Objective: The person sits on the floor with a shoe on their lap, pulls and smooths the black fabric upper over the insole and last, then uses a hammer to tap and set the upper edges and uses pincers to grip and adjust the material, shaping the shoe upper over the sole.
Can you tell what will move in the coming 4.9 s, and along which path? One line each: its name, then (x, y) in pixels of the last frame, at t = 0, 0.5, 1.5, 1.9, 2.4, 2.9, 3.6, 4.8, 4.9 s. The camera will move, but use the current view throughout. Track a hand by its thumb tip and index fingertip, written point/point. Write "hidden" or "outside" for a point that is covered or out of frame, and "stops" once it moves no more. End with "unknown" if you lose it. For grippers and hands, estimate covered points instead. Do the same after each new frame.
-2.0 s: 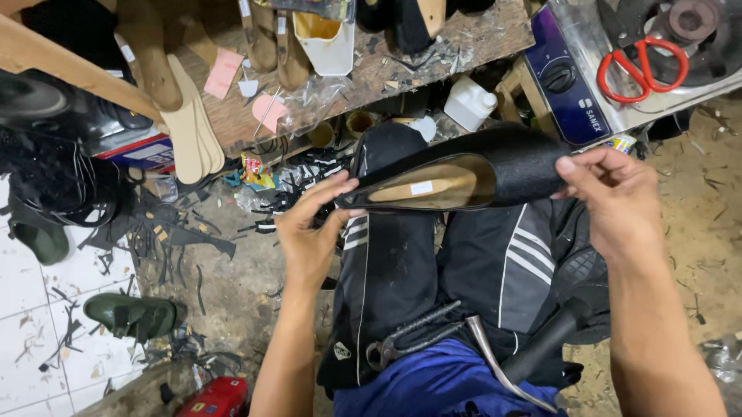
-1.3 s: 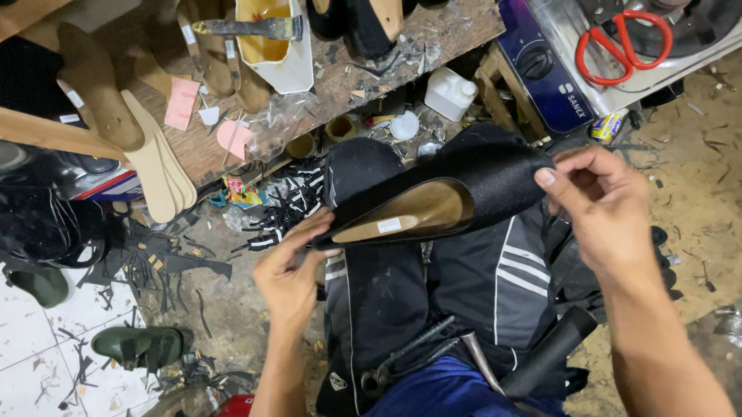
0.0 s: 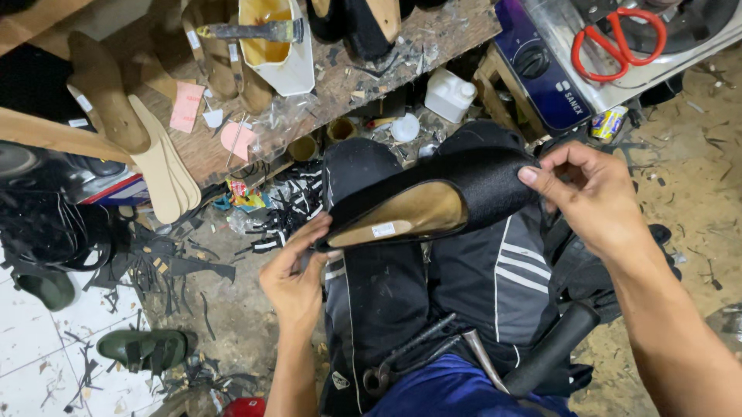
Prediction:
black shoe upper on wooden last: (427, 203) (433, 209) (471, 192) (480, 197) (488, 206) (486, 206) (454, 199) (404, 148) (406, 143)
metal pincers: (408, 354) (408, 354) (408, 354) (408, 354) (408, 354) (408, 354) (408, 354) (394, 343) (391, 350)
left hand: (325, 253)/(325, 229) (331, 254)/(330, 231) (386, 231)/(383, 200) (393, 244)/(389, 213) (409, 262)/(401, 225) (407, 268)/(396, 228) (364, 236)/(340, 202) (402, 122)/(379, 67) (404, 116)/(382, 61)
right hand: (527, 173)/(538, 173) (539, 183)/(550, 180) (588, 163)/(589, 167) (591, 175)/(596, 177) (595, 176)/(602, 182) (592, 172)/(600, 176) (575, 183)/(578, 191) (408, 350)/(397, 317) (408, 352)/(396, 316)

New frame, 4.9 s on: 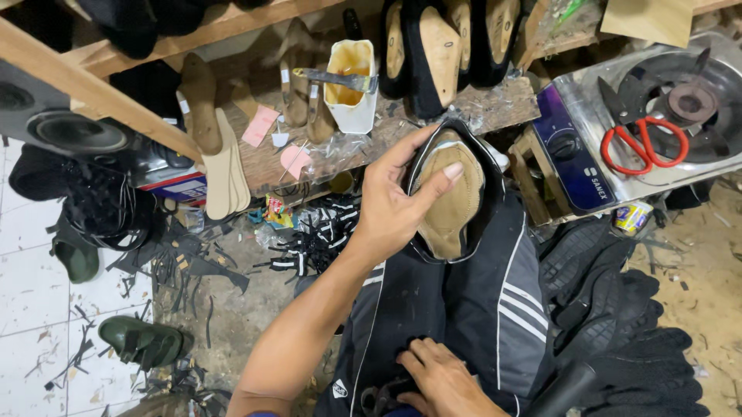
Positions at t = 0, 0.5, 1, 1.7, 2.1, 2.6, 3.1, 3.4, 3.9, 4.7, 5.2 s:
black shoe upper on wooden last: (452, 195) (455, 188) (491, 212) (501, 237) (481, 193) (487, 191) (493, 199) (482, 196) (477, 196) (480, 197) (486, 201)
metal pincers: (392, 394) (392, 387) (566, 291) (591, 287) (515, 207) (535, 199) (528, 208) (509, 201) (504, 199) (498, 209) (499, 220)
left hand: (456, 172)/(445, 127) (458, 172)/(446, 129) (499, 217)/(499, 177) (515, 259)/(547, 223) (486, 187)/(503, 142) (484, 178)/(503, 136) (491, 196)/(509, 154) (474, 196)/(498, 144) (476, 184)/(498, 142) (477, 194)/(497, 151) (475, 207)/(502, 146)
right hand: (408, 401)/(403, 360) (404, 392)/(406, 376) (552, 331)/(546, 311) (586, 324)/(600, 295) (491, 226)/(514, 221) (523, 237)/(533, 217) (507, 237)/(536, 224) (492, 225)/(516, 223) (488, 239)/(515, 231) (476, 234)/(503, 232) (481, 243)/(509, 239)

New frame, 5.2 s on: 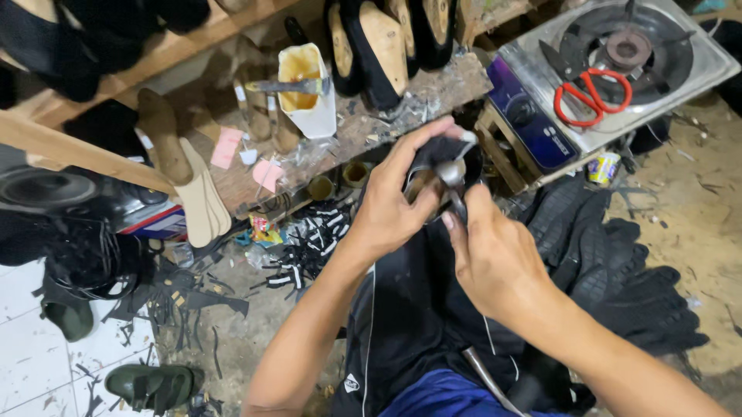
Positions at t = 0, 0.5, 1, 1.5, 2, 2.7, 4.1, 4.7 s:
black shoe upper on wooden last: (442, 177) (423, 189) (416, 187) (434, 269) (440, 278) (437, 281) (414, 256) (426, 234)
metal pincers: (454, 192) (439, 202) (434, 381) (422, 389) stops
hammer with black handle: (527, 382) (527, 382) (527, 382) (567, 408) (511, 237) (493, 237) (503, 385) (503, 385)
left hand: (434, 185)/(445, 123) (420, 171)/(443, 144) (396, 149)/(381, 88) (427, 207)/(423, 169) (435, 224)/(432, 182) (448, 238)/(449, 203) (395, 236)/(381, 206) (405, 237)/(394, 204)
right hand: (448, 219)/(472, 210) (436, 226)/(457, 219) (465, 376)/(466, 351) outside/(581, 377) (495, 272)/(508, 236) (481, 257)/(489, 242) (517, 336)/(517, 310) (472, 298)/(480, 239)

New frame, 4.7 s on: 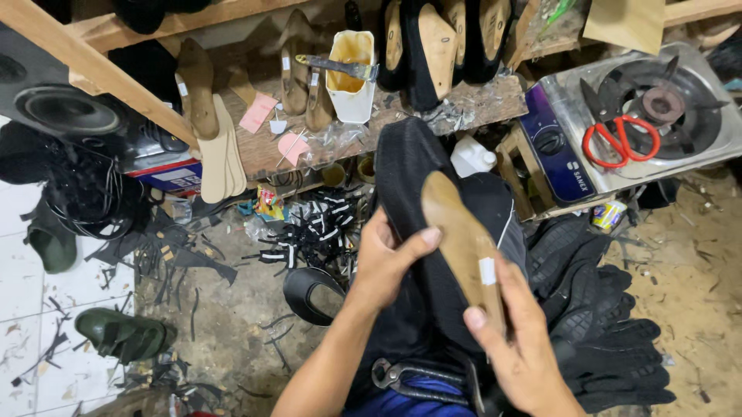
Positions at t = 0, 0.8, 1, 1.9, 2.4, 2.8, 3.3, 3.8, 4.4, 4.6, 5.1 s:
black shoe upper on wooden last: (446, 237) (399, 215) (404, 222) (414, 272) (453, 358) (457, 371) (457, 375) (458, 376) (448, 359) (444, 233) (466, 202)
metal pincers: (420, 381) (420, 381) (420, 381) (420, 381) (420, 381) (420, 381) (420, 381) (420, 381) (420, 381) (420, 381) (423, 362)
left hand: (427, 236)/(419, 203) (371, 199)/(386, 189) (373, 202)/(386, 191) (400, 264)/(405, 238) (436, 367)/(422, 302) (411, 322)/(404, 330) (413, 321)/(401, 332) (425, 316)/(412, 325) (405, 314)/(441, 300) (442, 287)/(419, 271) (470, 207)/(470, 171)
right hand: (480, 308)/(497, 254) (467, 291)/(471, 255) (435, 300)/(467, 253) (487, 289)/(479, 254) (495, 328)/(507, 327) (508, 341)/(520, 342) (510, 343)/(522, 345) (506, 337)/(513, 333) (470, 301)/(466, 291) (459, 318)/(456, 304) (409, 375)/(416, 362)

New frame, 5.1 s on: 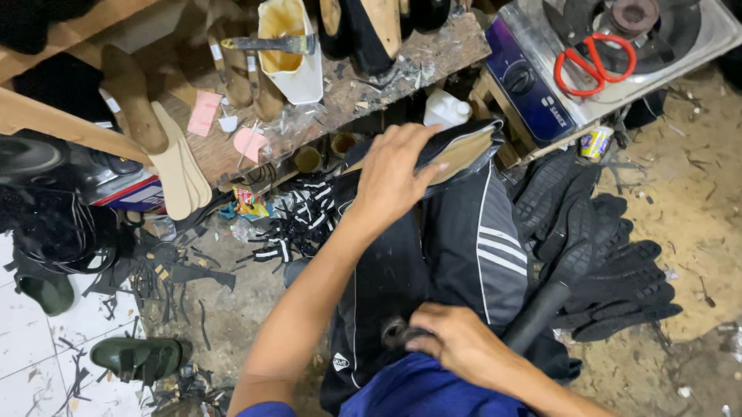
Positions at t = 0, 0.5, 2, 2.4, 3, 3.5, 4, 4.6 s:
black shoe upper on wooden last: (435, 162) (417, 175) (423, 172) (419, 168) (396, 161) (404, 173) (403, 165) (408, 160)
metal pincers: (415, 337) (492, 212) (502, 188) (483, 193) (441, 230) (420, 251) (390, 221) (380, 212)
left hand: (440, 166)/(433, 128) (444, 178)/(445, 144) (449, 181)/(454, 137) (455, 173)/(454, 126) (353, 197)/(335, 176) (368, 234)/(361, 204) (358, 208)/(349, 181) (360, 187)/(359, 165)
right hand: (410, 347)/(416, 332) (474, 228)/(483, 224) (483, 200)/(487, 196) (480, 200)/(471, 207) (434, 243)/(435, 247) (415, 274)/(415, 255) (389, 240)/(405, 231) (388, 233)/(394, 217)

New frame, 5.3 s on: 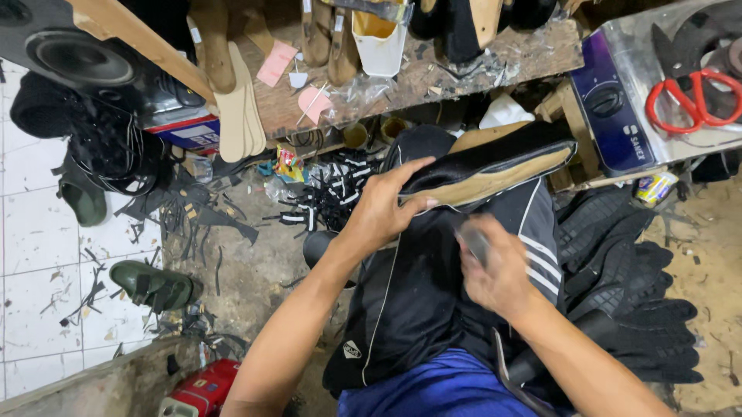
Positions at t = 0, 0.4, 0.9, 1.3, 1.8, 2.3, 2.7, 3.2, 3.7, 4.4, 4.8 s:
black shoe upper on wooden last: (487, 166) (492, 183) (471, 202) (396, 188) (411, 186) (461, 251) (465, 249) (499, 190) (467, 185) (516, 239) (510, 229)
metal pincers: (475, 243) (444, 317) (444, 317) (423, 310) (434, 353) stops
left hand: (434, 200)/(431, 157) (422, 224)/(429, 188) (410, 212)/(406, 183) (390, 214)/(384, 171) (398, 219)/(394, 162) (414, 213)/(419, 153) (459, 223)/(458, 192) (471, 238)/(465, 190) (447, 231)/(439, 185) (486, 293)/(477, 217) (467, 263)/(452, 203)
right hand: (452, 241)/(462, 238) (547, 224)/(567, 202) (520, 243)/(522, 227) (433, 319)/(438, 287) (463, 304)/(462, 286) (539, 267)/(476, 260) (519, 267)/(475, 266) (491, 281)/(524, 234) (448, 315)/(481, 262) (504, 268)/(530, 178) (502, 266)/(579, 176)

